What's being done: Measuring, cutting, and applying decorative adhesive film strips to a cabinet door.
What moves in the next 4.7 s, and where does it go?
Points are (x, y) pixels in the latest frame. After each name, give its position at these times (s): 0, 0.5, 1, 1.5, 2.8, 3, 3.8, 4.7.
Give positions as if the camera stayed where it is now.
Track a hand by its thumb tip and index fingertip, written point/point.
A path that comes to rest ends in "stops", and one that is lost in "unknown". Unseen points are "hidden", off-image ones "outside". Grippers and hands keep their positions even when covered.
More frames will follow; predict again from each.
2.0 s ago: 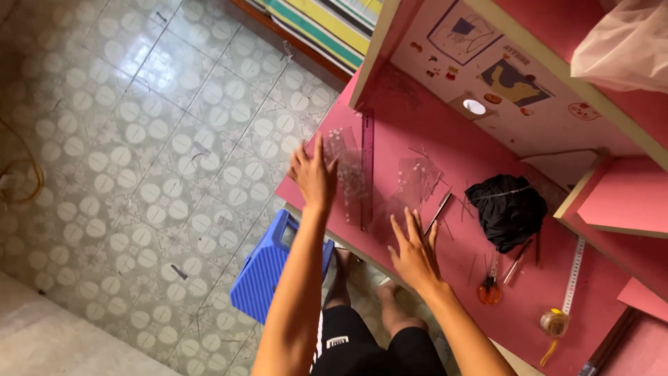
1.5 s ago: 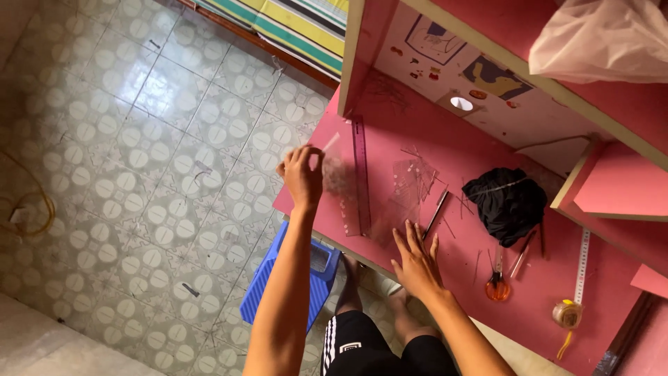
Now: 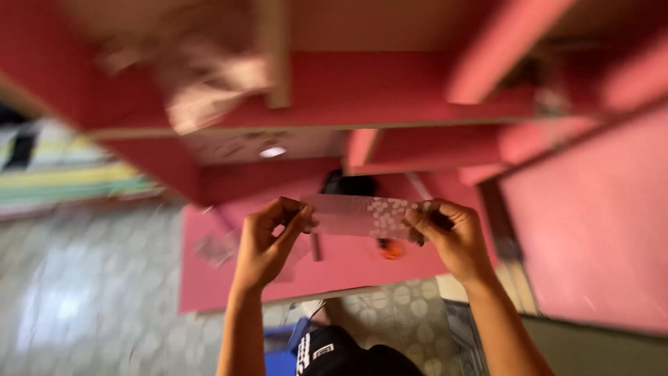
translucent film strip with white dot clusters: (360, 216) outside hidden hidden hidden hidden hidden hidden
left hand: (314, 211)/(316, 215) outside unknown
right hand: (407, 211)/(412, 223) outside unknown

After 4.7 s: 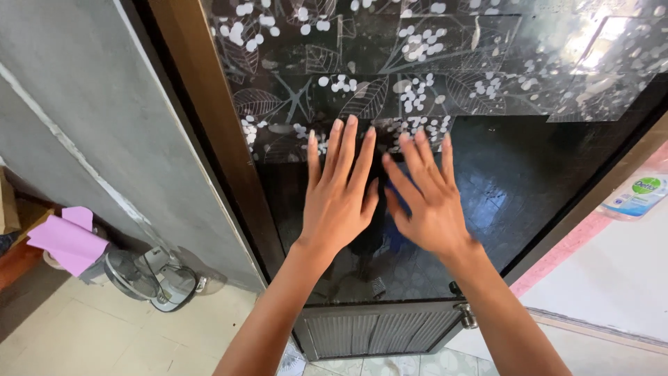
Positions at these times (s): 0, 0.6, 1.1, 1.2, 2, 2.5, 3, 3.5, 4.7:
left hand: (375, 175)/(375, 130) (294, 358)/(278, 337) outside outside outside unknown
right hand: (387, 186)/(382, 156) (369, 335)/(361, 336) outside outside unknown

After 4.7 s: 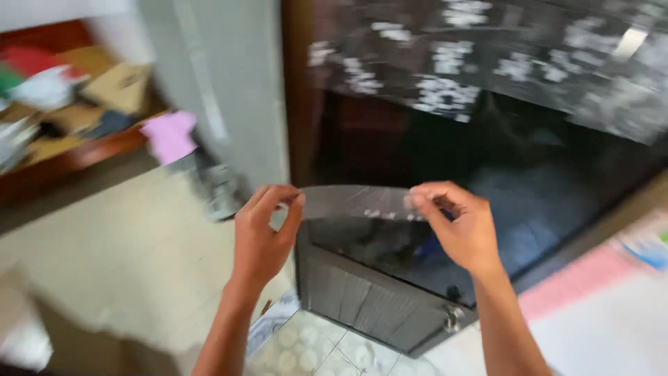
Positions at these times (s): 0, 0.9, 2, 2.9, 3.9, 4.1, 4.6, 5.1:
translucent film strip with sparse dots: (360, 202) (534, 114) (536, 113) (537, 116) (537, 119) (538, 120) (529, 119) (529, 119)
left hand: (300, 198)/(299, 197) (476, 97)/(473, 99) (473, 145)/(504, 110) (475, 145)/(506, 110) (468, 145)/(507, 110) (469, 145)/(509, 109) (420, 166)/(435, 133) (225, 283)/(207, 260)
right hand: (417, 199)/(414, 194) (600, 126)/(606, 122) (517, 154)/(540, 118) (522, 156)/(541, 120) (537, 157)/(549, 123) (538, 157)/(552, 124) (487, 187)/(493, 168) (346, 228)/(338, 223)

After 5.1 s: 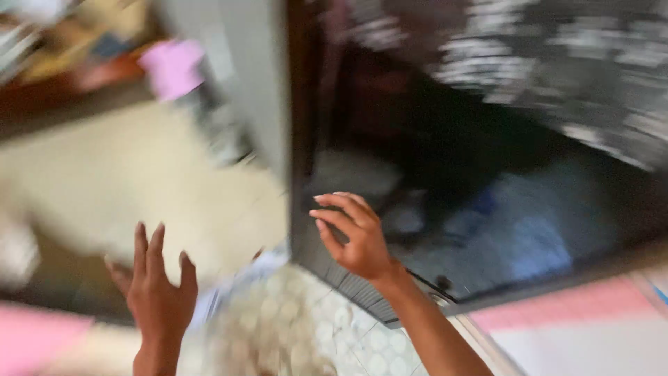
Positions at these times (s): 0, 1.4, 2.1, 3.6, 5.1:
translucent film strip with leaf pattern: hidden outside outside (232, 253) (375, 58)
left hand: (181, 254)/(162, 228) outside outside (136, 249)/(144, 239) (327, 40)/(316, 41)
right hand: (321, 220)/(312, 214) outside outside (326, 240)/(324, 233) (462, 93)/(462, 88)

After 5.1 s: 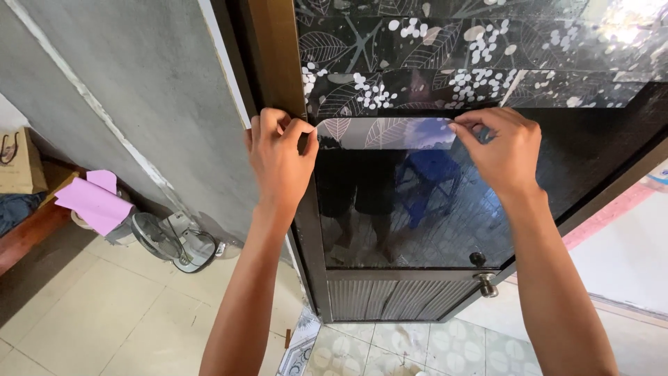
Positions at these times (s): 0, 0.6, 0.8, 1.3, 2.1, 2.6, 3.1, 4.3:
left hand: (308, 130)/(304, 137) (307, 126)/(304, 135) (308, 125)/(305, 134) (313, 139)/(309, 140) (335, 166)/(338, 120) stops
right hand: (457, 121)/(458, 118) (463, 116)/(460, 114) (465, 116)/(461, 113) (466, 119)/(465, 116) (412, 162)/(412, 128) (412, 162)/(411, 125) (413, 164)/(411, 126) (433, 168)/(439, 135)

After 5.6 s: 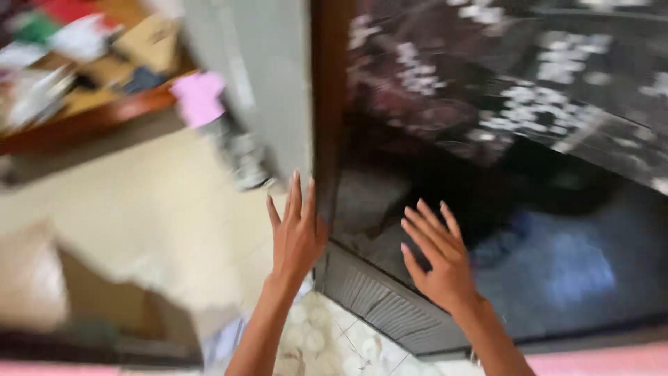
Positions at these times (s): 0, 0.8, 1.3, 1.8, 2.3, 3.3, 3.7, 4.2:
translucent film strip with dotted edge: hidden hidden outside outside outside (300, 309) (491, 212) (567, 184)
left hand: (317, 216)/(312, 181) outside outside outside outside (216, 357)/(224, 342) (428, 197)/(428, 191) (500, 151)/(497, 151)
right hand: (400, 245)/(399, 220) outside outside outside outside (364, 294)/(362, 282) (577, 225)/(573, 216) (652, 222)/(652, 215)

